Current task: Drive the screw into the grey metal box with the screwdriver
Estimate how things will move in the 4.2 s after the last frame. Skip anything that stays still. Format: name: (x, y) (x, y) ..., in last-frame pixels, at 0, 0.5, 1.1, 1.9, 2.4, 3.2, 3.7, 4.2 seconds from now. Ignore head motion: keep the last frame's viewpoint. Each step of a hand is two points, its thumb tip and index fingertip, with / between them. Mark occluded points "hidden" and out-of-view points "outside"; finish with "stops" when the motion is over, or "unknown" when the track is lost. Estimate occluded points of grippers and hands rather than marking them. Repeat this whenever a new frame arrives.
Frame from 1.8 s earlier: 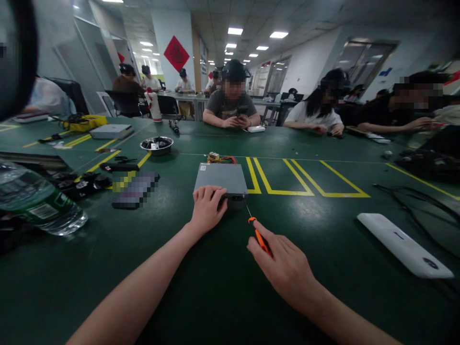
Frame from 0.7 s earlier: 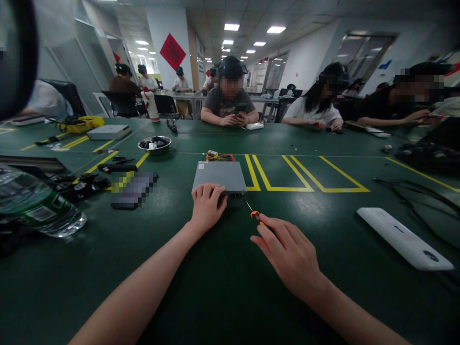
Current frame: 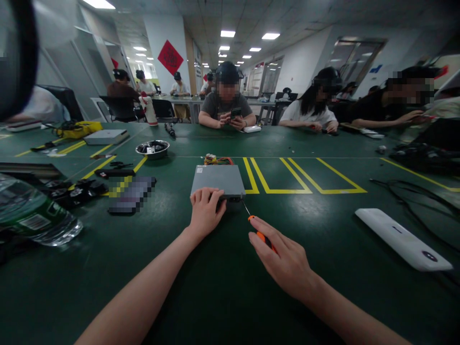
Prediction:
orange and black screwdriver: (259, 230) (262, 228) (256, 235) (256, 239) (246, 240) (244, 237) (243, 231) (245, 228)
right hand: (257, 244)/(248, 236) (259, 239)/(256, 231) (251, 247)/(250, 239) (255, 245)/(250, 238) (245, 248)/(241, 241) (240, 245)/(238, 240) (245, 250)/(237, 241) (245, 249)/(243, 240)

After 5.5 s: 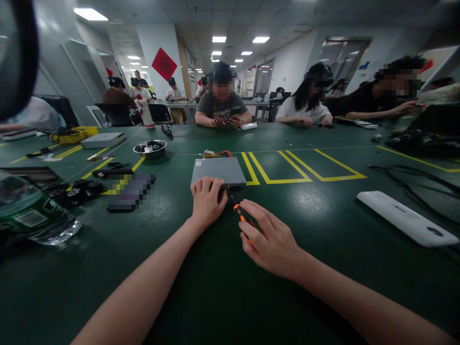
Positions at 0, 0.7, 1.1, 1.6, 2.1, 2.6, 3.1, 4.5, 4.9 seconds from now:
orange and black screwdriver: (241, 217) (245, 216) (243, 217) (246, 214) (246, 216) (245, 216) (247, 215) (269, 211) (267, 210)
right hand: (245, 233)/(240, 225) (247, 231)/(243, 224) (245, 232)/(239, 227) (246, 228)/(244, 221) (248, 230)/(243, 220) (247, 230)/(240, 225) (246, 229)/(243, 224) (268, 219)/(269, 216) (266, 218)/(267, 215)

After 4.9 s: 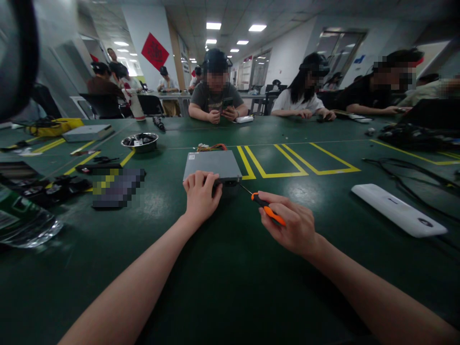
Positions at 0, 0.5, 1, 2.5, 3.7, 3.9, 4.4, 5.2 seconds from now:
orange and black screwdriver: (264, 205) (256, 209) (257, 208) (256, 209) (257, 210) (263, 203) (258, 210) (254, 210)
right hand: (263, 214)/(263, 210) (252, 225)/(247, 221) (259, 223)/(254, 214) (259, 223)/(253, 210) (262, 223)/(252, 215) (263, 220)/(256, 209) (265, 224)/(249, 212) (259, 228)/(246, 213)

